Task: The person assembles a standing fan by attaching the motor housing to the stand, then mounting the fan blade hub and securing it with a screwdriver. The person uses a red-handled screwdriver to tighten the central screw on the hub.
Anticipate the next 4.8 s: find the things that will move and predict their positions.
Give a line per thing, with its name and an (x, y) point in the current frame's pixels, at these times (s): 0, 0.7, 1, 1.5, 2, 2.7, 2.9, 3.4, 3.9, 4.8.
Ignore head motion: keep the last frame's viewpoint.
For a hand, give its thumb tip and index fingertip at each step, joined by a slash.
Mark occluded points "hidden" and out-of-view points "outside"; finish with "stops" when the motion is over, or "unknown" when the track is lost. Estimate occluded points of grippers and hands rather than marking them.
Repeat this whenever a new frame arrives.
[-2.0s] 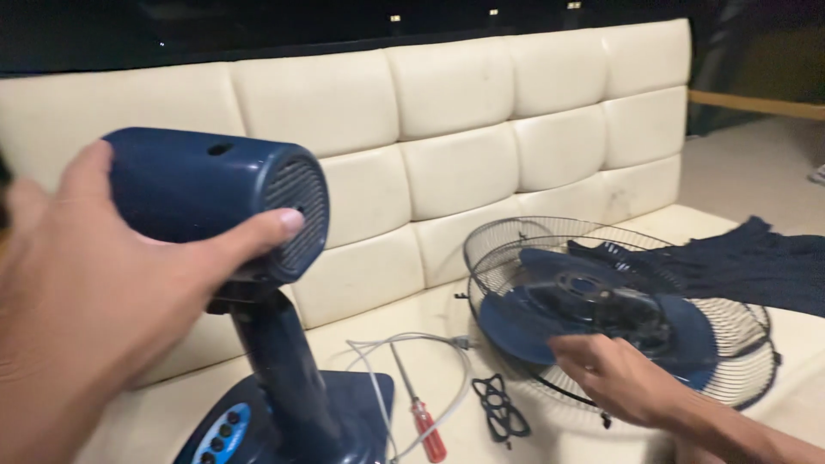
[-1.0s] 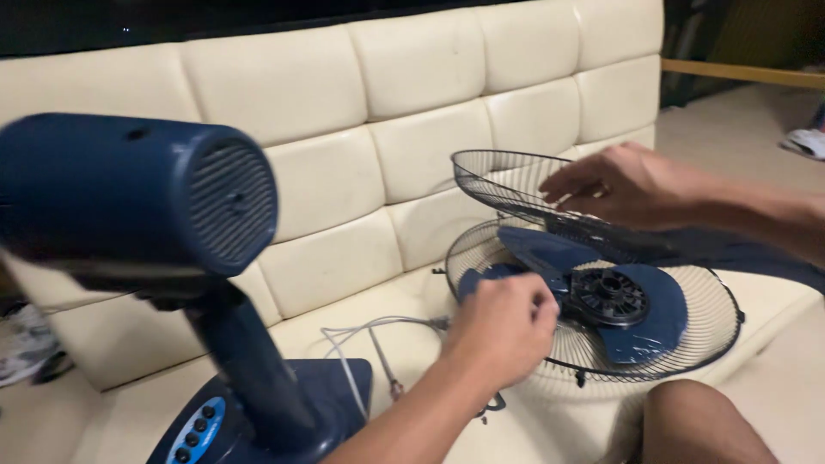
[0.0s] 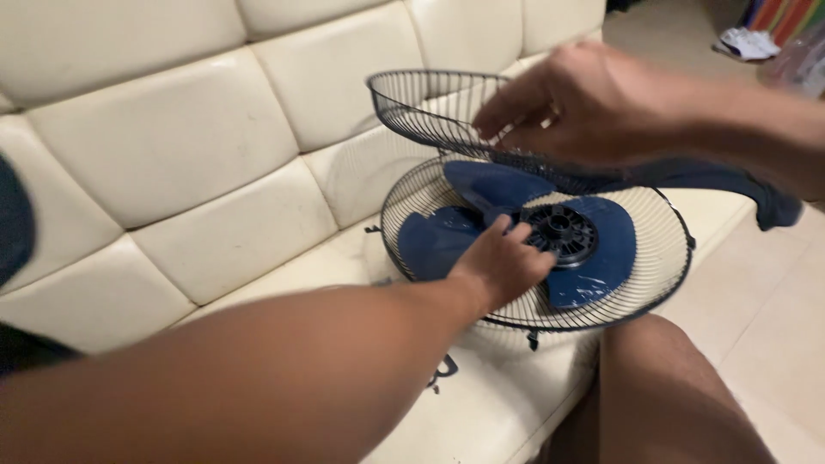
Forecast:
dark blue fan stand with motor: (15, 348) (15, 348) (15, 348) outside outside outside stops
black wire fan grille: (503, 131) (500, 230) hidden hidden hidden hidden hidden hidden hidden hidden
right hand: (506, 141)/(476, 121) (458, 332)/(449, 301) (13, 159)/(147, 68) outside outside unknown

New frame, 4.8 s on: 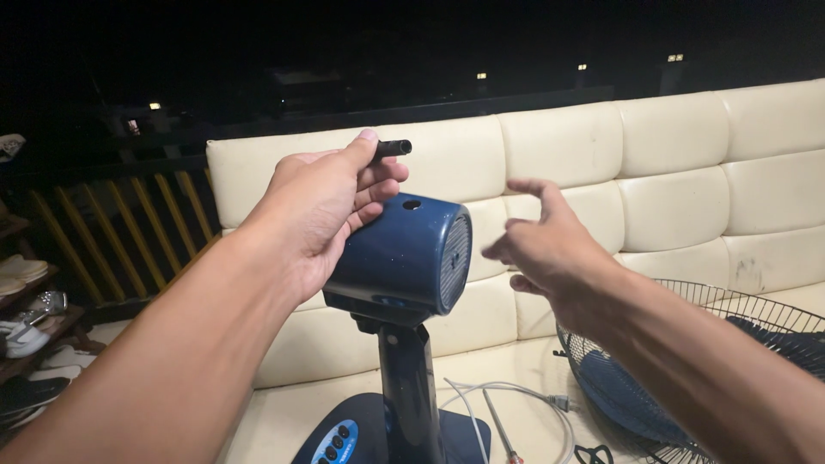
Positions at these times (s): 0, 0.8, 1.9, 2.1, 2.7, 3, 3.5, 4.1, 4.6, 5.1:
dark blue fan stand with motor: (401, 327) (407, 327) (412, 329) (407, 341) (415, 341) (415, 337) (421, 343) stops
small black oscillation knob: (388, 148) (419, 189) (430, 196) (423, 197) (449, 191) (449, 191) (449, 191) (449, 191) (446, 202) (446, 191)
left hand: (370, 126)/(397, 162) (419, 161)/(414, 171) (429, 169)/(419, 185) (429, 170)/(412, 187) (509, 117)/(476, 113) (516, 132)/(489, 119) (533, 107)/(507, 93) (489, 130)/(450, 151) (457, 187)/(438, 190) (461, 206)/(445, 192)
right hand: (497, 228)/(507, 206) (405, 273)/(440, 203) (404, 277)/(460, 196) (388, 319)/(477, 217) (399, 311)/(451, 268) (402, 310)/(447, 266) (404, 319)/(451, 270) stops

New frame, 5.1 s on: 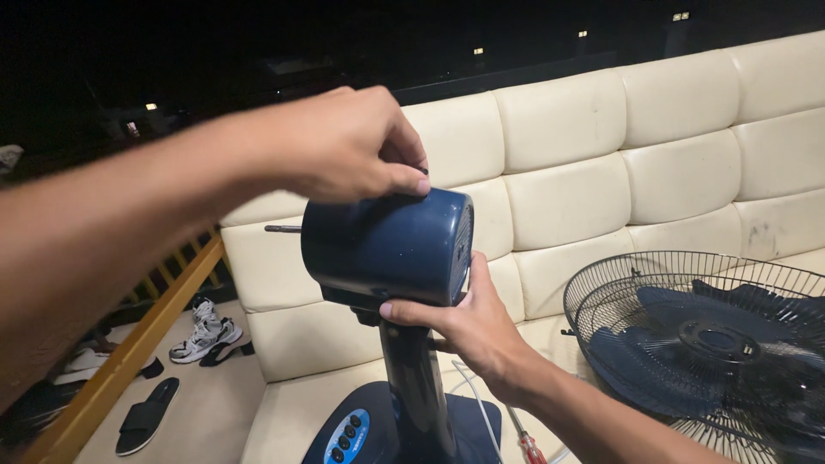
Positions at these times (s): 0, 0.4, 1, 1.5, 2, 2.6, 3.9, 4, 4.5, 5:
dark blue fan stand with motor: (404, 331) (409, 325) (404, 331) (405, 331) (404, 330) (403, 332) (389, 330) (388, 326) (385, 315) (389, 325)
small black oscillation knob: (423, 174) (425, 176) hidden hidden (426, 185) hidden (357, 175) stops
left hand: (437, 189)/(424, 175) (512, 119)/(482, 103) (446, 194)/(441, 186) (450, 196)/(444, 180) (437, 166)/(435, 154) (435, 184)/(435, 172) (333, 203)/(333, 246) (324, 198)/(333, 240) (302, 187)/(326, 221) (310, 196)/(323, 227)
right hand: (387, 309)/(443, 257) (392, 305)/(445, 260) (391, 307)/(447, 262) (390, 308)/(445, 263) (388, 308)/(444, 257) (387, 310)/(443, 264) (375, 302)/(441, 263) (380, 298)/(449, 258) (381, 279)/(466, 206) (400, 310)/(507, 236)

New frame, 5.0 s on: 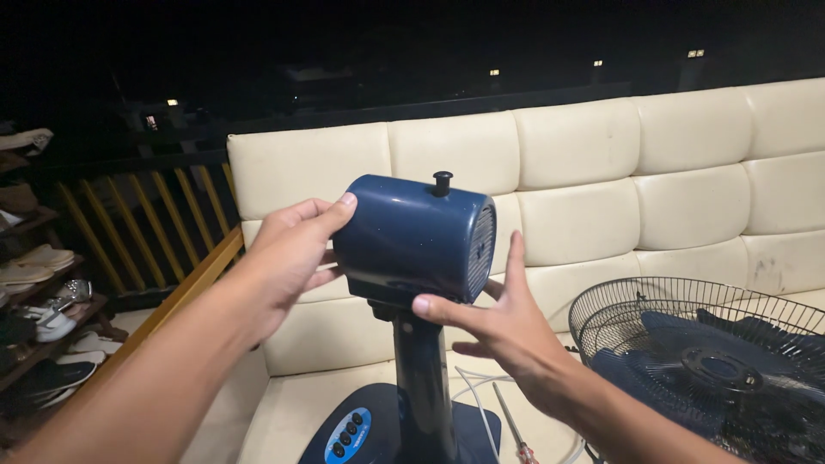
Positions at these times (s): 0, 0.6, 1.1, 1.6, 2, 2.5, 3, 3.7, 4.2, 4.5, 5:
dark blue fan stand with motor: (414, 321) (411, 315) (410, 301) (399, 299) (402, 292) (382, 309) (377, 314) (371, 320) stops
black wire fan grille: (721, 363) (721, 363) (721, 363) (721, 363) (721, 363) (721, 363) (721, 363) (721, 363) (721, 363) outside outside
left hand: (350, 192)/(358, 223) (401, 230)/(413, 180) (404, 202)/(394, 167) (429, 184)/(408, 185) (417, 147)/(388, 178) (396, 162)/(375, 204) (353, 178)/(363, 193) (248, 189)/(280, 207) (633, 405)/(616, 411) outside/(740, 429) (785, 295)/(776, 294)
right hand: (427, 307)/(525, 247) (375, 320)/(414, 308) (381, 307)/(391, 286) (363, 317)/(397, 268) (385, 294)/(396, 290) (362, 329)/(369, 306) (366, 338)/(385, 286) (539, 342)/(536, 341) outside outside outside

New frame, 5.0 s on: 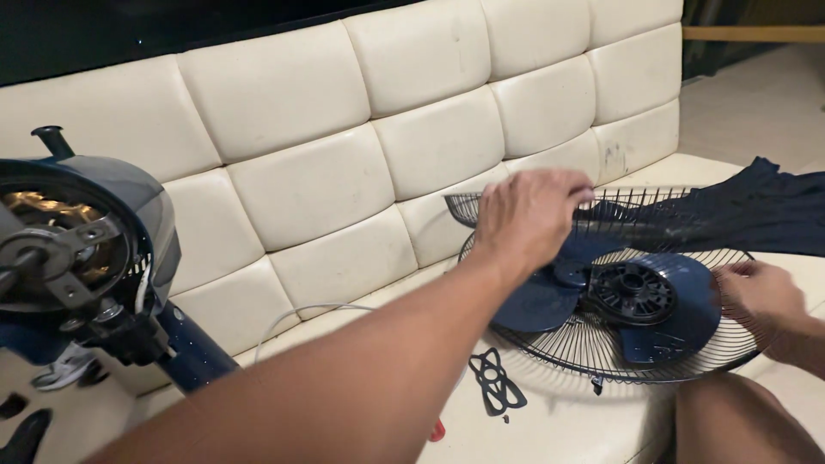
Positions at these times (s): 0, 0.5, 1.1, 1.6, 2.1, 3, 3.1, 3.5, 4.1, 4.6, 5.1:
black wire fan grille: (599, 226) (614, 200) (570, 274) (551, 305) stops
round black slotted motor cover: (630, 293) (630, 294) (582, 450) outside outside outside outside outside outside stops
left hand: (593, 191)/(589, 190) (602, 160)/(599, 156) (556, 257)/(542, 253) (404, 403)/(418, 404) (126, 458)/(206, 420) outside outside outside outside outside outside
right hand: (719, 275)/(720, 281) (639, 295)/(646, 266) (609, 415)/(580, 376) (484, 440)/(464, 365) (390, 330)/(402, 287) (63, 261)/(113, 180) (49, 264)/(102, 183) (49, 259)/(89, 168) (71, 249)/(96, 172) (83, 246)/(131, 195) (118, 319)/(147, 218)

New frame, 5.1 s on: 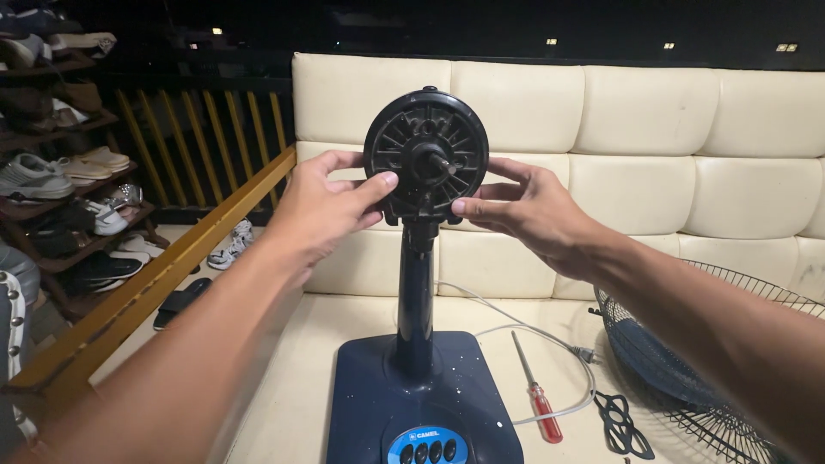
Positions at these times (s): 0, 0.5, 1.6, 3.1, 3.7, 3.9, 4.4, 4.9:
round black slotted motor cover: (427, 157) (422, 161) (431, 163) (423, 141) stops
left hand: (390, 177)/(378, 165) (381, 153)/(357, 124) (399, 154)/(402, 138) (385, 123)/(384, 141) (373, 121)/(374, 127) (377, 130)/(378, 136) (382, 133)/(377, 135) (381, 125)/(384, 143)
right hand: (458, 213)/(464, 164) (457, 191)/(467, 153) (464, 182)/(467, 133) (466, 134)/(461, 146) (455, 143)/(461, 152) (464, 135)/(465, 154) (468, 144)/(462, 151) (459, 175)/(461, 149)

